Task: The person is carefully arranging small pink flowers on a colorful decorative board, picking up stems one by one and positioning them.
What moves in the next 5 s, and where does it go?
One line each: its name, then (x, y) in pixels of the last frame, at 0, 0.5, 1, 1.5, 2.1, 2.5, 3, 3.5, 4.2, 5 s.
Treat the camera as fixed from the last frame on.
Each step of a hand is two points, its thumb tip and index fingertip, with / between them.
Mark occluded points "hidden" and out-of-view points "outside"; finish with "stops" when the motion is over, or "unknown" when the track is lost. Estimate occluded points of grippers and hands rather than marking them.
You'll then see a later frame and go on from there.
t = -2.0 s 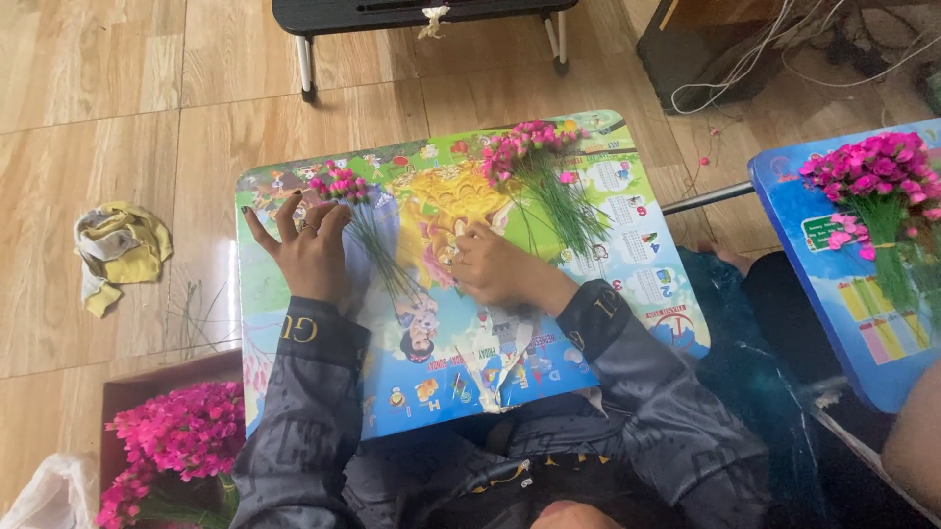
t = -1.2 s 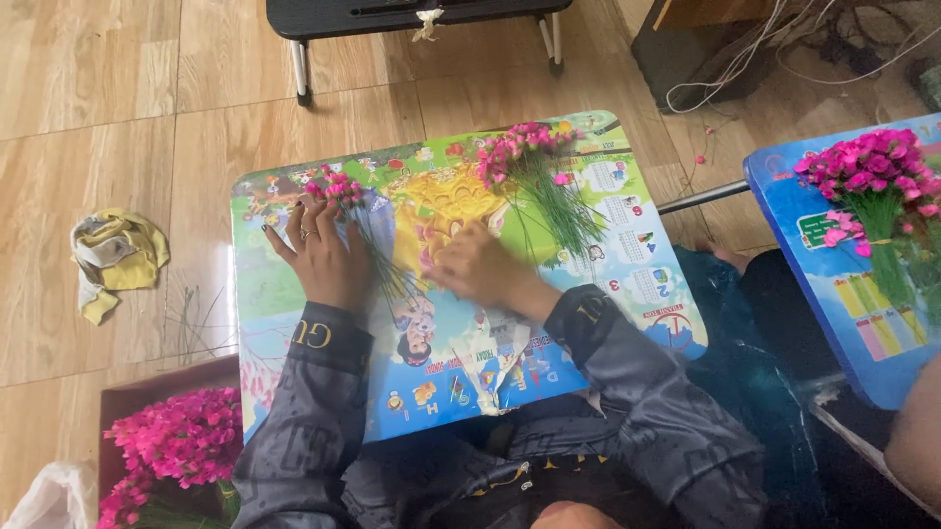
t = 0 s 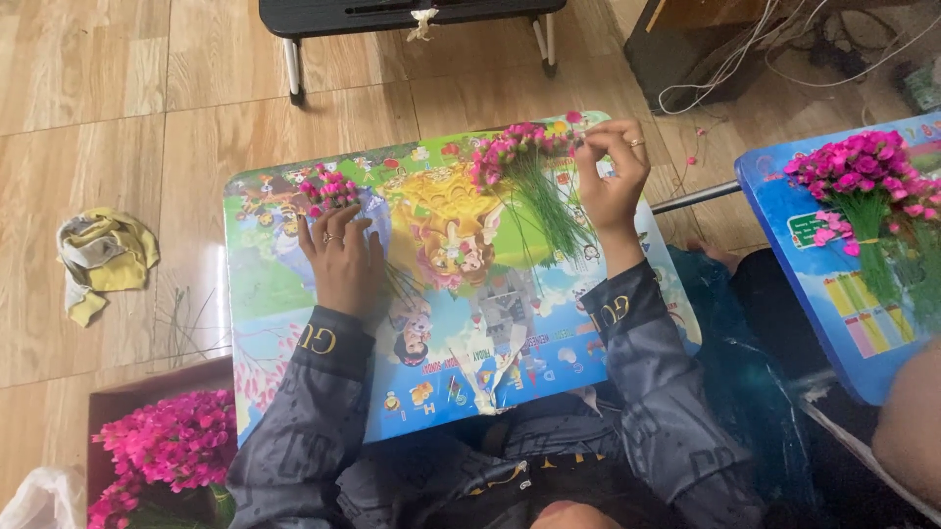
pink flower stem: (582, 150) (615, 158) (441, 254) (441, 258) stops
left hand: (373, 234)/(368, 226) (384, 234)/(379, 228) (434, 270)/(432, 240) (437, 269)/(430, 254) (435, 268)/(429, 256) (436, 266)/(431, 259) (436, 267)/(430, 262) stops
right hand: (581, 141)/(579, 145) (638, 134)/(624, 143) (444, 248)/(445, 247) (444, 264)/(433, 250) (444, 267)/(431, 256) stops

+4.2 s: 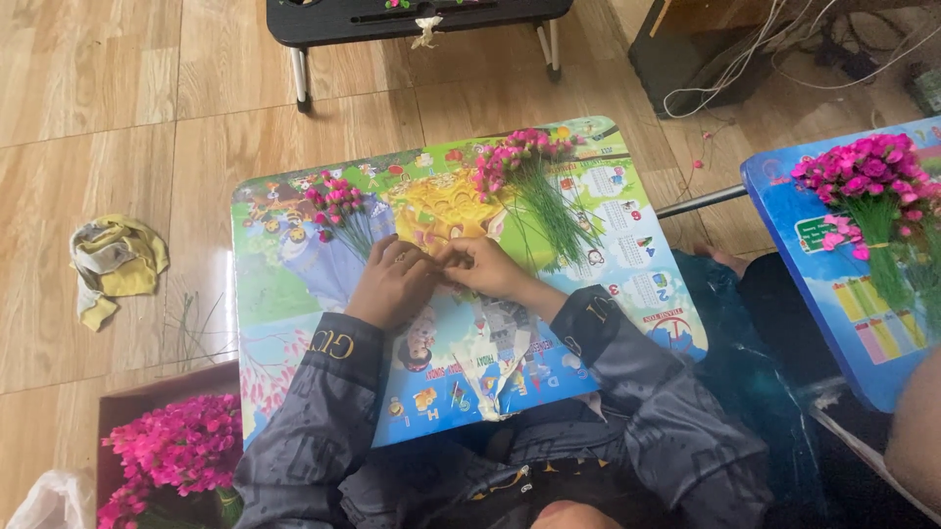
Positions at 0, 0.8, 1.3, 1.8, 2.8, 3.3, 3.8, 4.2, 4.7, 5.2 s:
pink flower stem: (440, 264) (440, 265) (439, 265) (433, 266) (432, 265) (433, 265) (422, 264) (389, 261) (368, 264) hidden
left hand: (434, 273)/(433, 270) (436, 275)/(430, 271) (438, 275)/(436, 264) (431, 275)/(420, 266) (437, 280)/(423, 264) (424, 272)/(421, 264) (415, 264)/(406, 256) (360, 231)/(354, 230) (327, 225)/(320, 225) (350, 236)/(310, 234)
right hand: (442, 274)/(429, 262) (445, 274)/(431, 265) (444, 275)/(431, 266) (445, 273)/(430, 262) (443, 277)/(427, 262) (439, 277)/(432, 273) (440, 275)/(438, 277) (438, 294)/(442, 298) (431, 307)/(443, 307) (425, 294)/(439, 300)

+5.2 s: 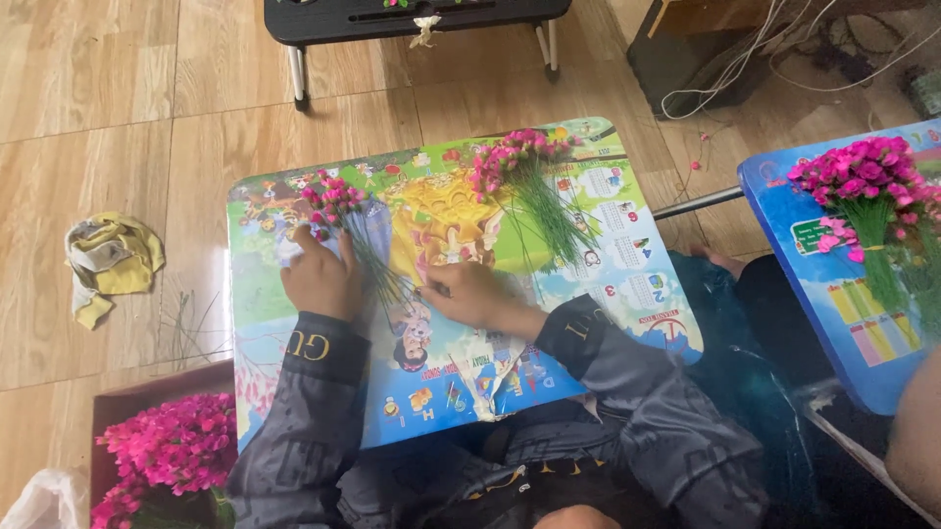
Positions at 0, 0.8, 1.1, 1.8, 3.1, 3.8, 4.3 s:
pink flower stem: hidden hidden hidden (542, 188) (435, 257) (422, 261) (387, 261)
left hand: (348, 235)/(307, 232) (378, 253)/(362, 265) (378, 246)/(361, 268) (385, 239)/(375, 250) (412, 254)/(417, 251) (408, 257)/(399, 256) (365, 241)/(370, 243)
right hand: (423, 293)/(437, 299) (423, 300)/(417, 287) (456, 251)/(454, 249) (533, 183)/(532, 187) (447, 254)/(445, 252) (444, 257)/(444, 258) (448, 275)/(453, 273)

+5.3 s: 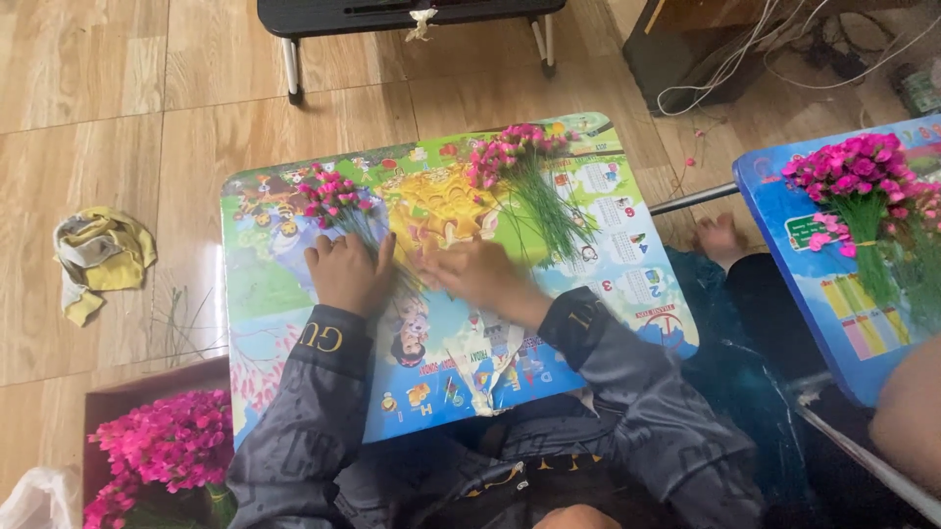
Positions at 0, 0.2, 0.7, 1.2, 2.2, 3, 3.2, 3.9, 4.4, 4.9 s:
pink flower stem: hidden hidden (525, 194) (496, 204) (436, 245) (365, 247) (359, 246) hidden hidden hidden
pink flower stem: hidden hidden hidden hidden hidden hidden hidden hidden (497, 203) (448, 235)
left hand: (393, 241)/(358, 253) (387, 240)/(359, 252) (370, 229)/(352, 247) (416, 248)/(406, 235) (420, 259)/(413, 264) (353, 216)/(335, 185) (340, 217)/(319, 214) (380, 242)/(364, 250) (383, 244)/(369, 260) (413, 246)/(417, 228)
right hand: (422, 270)/(425, 265) (488, 211)/(492, 216) (520, 189)/(522, 191) (492, 209)/(493, 205) (460, 236)/(446, 238) (455, 253)/(458, 246) (450, 249)/(457, 246) (467, 237)/(463, 231) (493, 212)/(499, 210) (456, 230)/(455, 232)

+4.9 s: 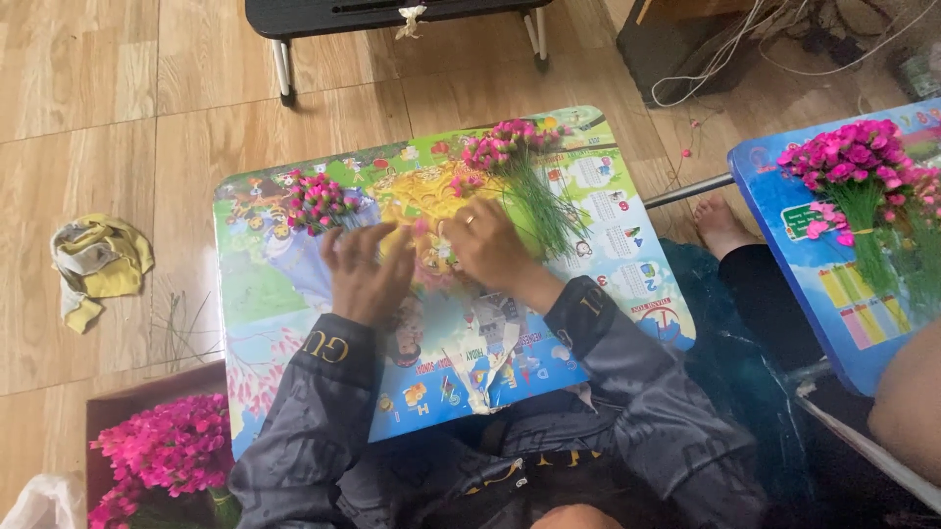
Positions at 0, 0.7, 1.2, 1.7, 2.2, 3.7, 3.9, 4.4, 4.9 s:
pink flower stem: (441, 235) (422, 251) (425, 257) (423, 250) (426, 254) (391, 253) (379, 257) (357, 250) hidden
left hand: (406, 247)/(409, 229) (413, 258)/(409, 260) (417, 265)/(408, 269) (409, 257)/(411, 249) (399, 258)/(408, 255) (364, 234)/(368, 226) (345, 226)/(351, 220) (333, 217)/(289, 200) (374, 230)/(340, 244)
right hand: (449, 229)/(448, 232) (438, 260)/(421, 253) (439, 263)/(421, 254) (448, 255)/(434, 249) (443, 261)/(434, 260) (450, 247)/(448, 255) (448, 262)/(449, 268) (434, 270)/(443, 271) (424, 268)/(421, 257)

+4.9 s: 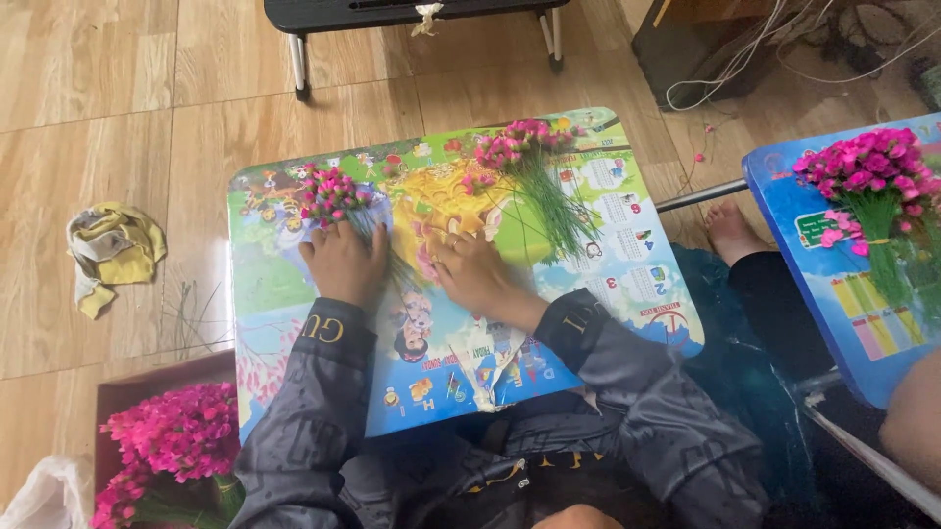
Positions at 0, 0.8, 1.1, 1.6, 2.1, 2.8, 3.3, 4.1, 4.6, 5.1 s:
pink flower stem: hidden (517, 185) (498, 201) (450, 244) (445, 249) (441, 249) (438, 247) (439, 247) (403, 249) (380, 246)
left hand: (387, 226)/(353, 239) (372, 230)/(358, 243) (378, 231)/(361, 247) (425, 263)/(416, 245) (413, 242)/(411, 228) (417, 244)/(418, 238) (404, 237)/(407, 230) (410, 242)/(411, 240) (365, 216)/(366, 211) (365, 224)/(343, 202)
right hand: (436, 265)/(433, 253) (515, 194)/(518, 192) (503, 194)/(503, 201) (454, 246)/(438, 240) (481, 221)/(486, 229) (461, 235)/(460, 238) (467, 231)/(458, 230) (483, 219)/(467, 224) (463, 249)/(469, 251) (474, 230)/(479, 234)

